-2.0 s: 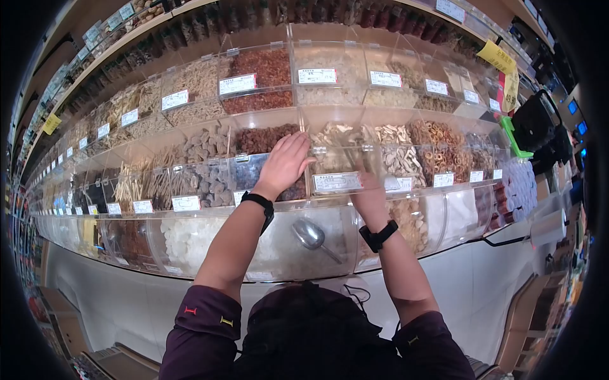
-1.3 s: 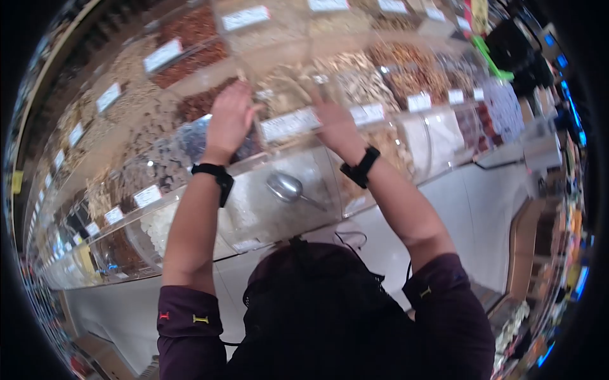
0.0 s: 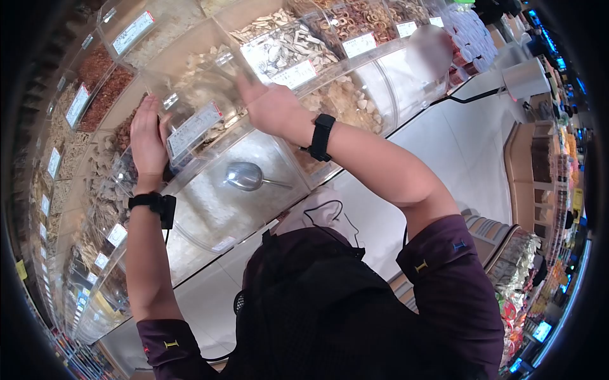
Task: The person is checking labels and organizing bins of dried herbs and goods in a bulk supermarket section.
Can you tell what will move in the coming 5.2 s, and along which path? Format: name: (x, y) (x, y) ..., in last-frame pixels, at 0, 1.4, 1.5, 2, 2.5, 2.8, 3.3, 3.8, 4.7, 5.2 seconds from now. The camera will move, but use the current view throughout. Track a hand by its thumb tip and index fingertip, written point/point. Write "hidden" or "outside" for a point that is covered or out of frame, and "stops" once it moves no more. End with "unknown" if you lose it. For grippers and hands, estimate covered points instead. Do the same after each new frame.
metal tongs: (231, 78) (224, 66) (224, 69) (221, 81) (227, 73) (213, 82) (220, 101) (214, 104) (214, 102) (210, 104)
right hand: (253, 99)/(249, 89) (229, 81)/(228, 66) (233, 79)/(230, 67) (232, 94)/(222, 71) (225, 95)/(225, 69) (219, 93)/(217, 75) (220, 119)/(218, 110) (217, 118)/(216, 113) (215, 119)/(218, 121) (212, 121)/(215, 124)

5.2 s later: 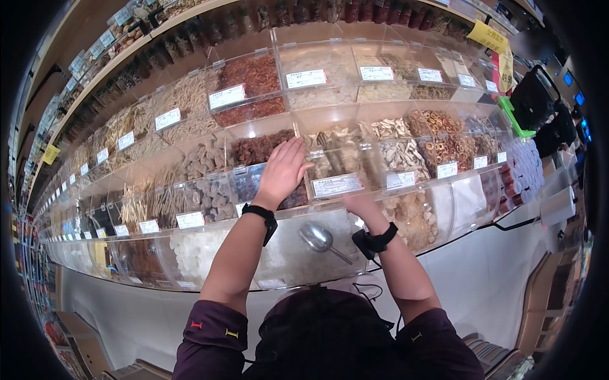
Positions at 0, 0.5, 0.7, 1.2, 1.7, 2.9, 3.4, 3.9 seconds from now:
metal tongs: (339, 171) (339, 170) (354, 165) (360, 167) (359, 172) (372, 196) stops
right hand: (336, 185)/(335, 187) (330, 182)/(331, 174) (341, 178)/(343, 177) (354, 179)/(358, 171) (352, 186)/(352, 187) (378, 205)/(386, 197) (372, 212)/(379, 204) (376, 209)/(378, 214)

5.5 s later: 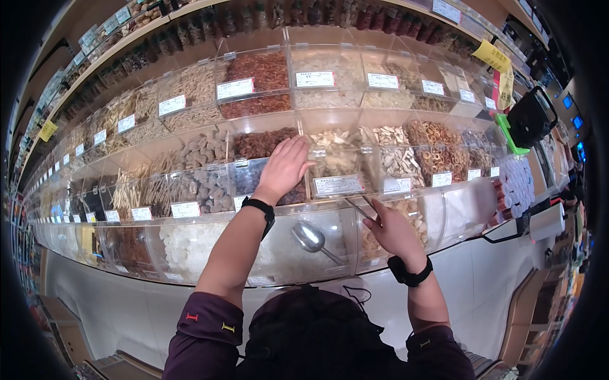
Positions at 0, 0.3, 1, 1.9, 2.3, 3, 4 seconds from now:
metal tongs: (360, 204) (368, 201) (369, 183) (361, 196) (359, 193) (343, 199) (350, 203)
right hand: (367, 219)/(373, 200) (376, 215)/(384, 198) (368, 197)/(371, 190) (366, 208)/(371, 190) (355, 206)/(360, 197) (346, 212)/(355, 211) (352, 206)/(358, 205)

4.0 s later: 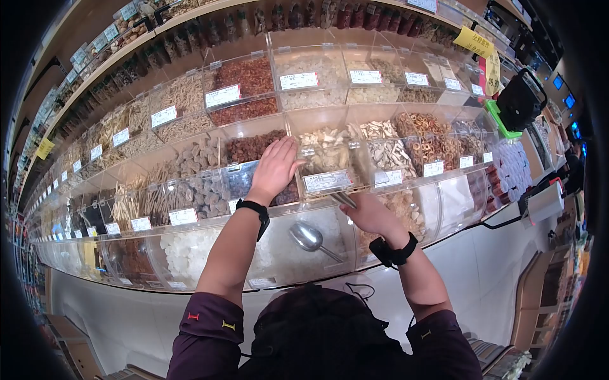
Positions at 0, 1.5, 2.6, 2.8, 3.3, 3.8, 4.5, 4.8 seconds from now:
metal tongs: (342, 198) (335, 198) (324, 174) (331, 171) (353, 166) (350, 161) (347, 150) (349, 151)
right hand: (344, 200)/(350, 199) (340, 203)/(344, 198) (316, 177)/(320, 171) (323, 181)/(326, 176) (348, 179)/(351, 172) (339, 171)/(348, 170) (344, 167)/(350, 158) (344, 171)/(355, 150)

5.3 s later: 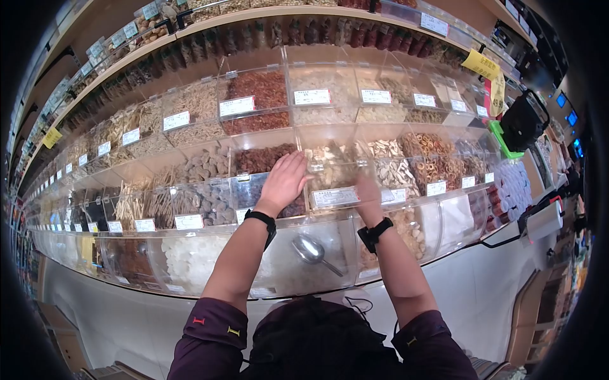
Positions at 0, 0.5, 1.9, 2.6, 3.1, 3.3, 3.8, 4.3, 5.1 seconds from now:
metal tongs: (355, 168) (357, 173) (367, 189) (362, 184) (368, 187) (365, 177) (359, 174) (359, 176) (349, 166)
right hand: (351, 183)/(356, 178) (351, 187)/(361, 171) (363, 208)/(372, 214) (363, 204)/(364, 208) (369, 204)/(370, 206) (364, 194)/(368, 194) (353, 189)/(360, 188) (357, 189)/(361, 193) (349, 182)/(353, 178)

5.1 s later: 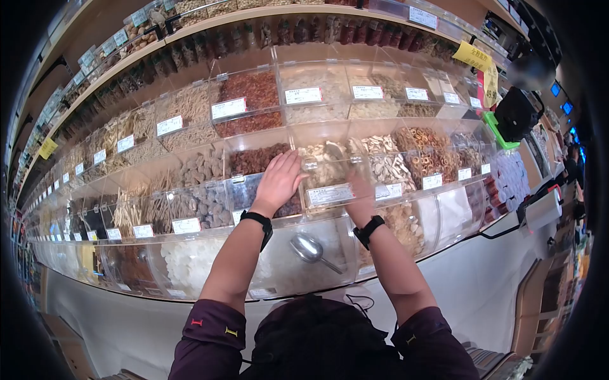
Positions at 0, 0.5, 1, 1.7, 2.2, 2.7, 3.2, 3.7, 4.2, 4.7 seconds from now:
metal tongs: (344, 163) (337, 159) (339, 161) (322, 171) (337, 167) (342, 165) (341, 159) (330, 164) (320, 172) (352, 176)
right hand: (344, 179)/(348, 175) (340, 178)/(343, 173) (342, 176)/(345, 173) (323, 179)/(323, 173) (333, 184)/(337, 175) (347, 174)/(349, 168) (344, 172)/(348, 167) (336, 174)/(340, 174) (326, 182)/(325, 169) (344, 191)/(355, 169)

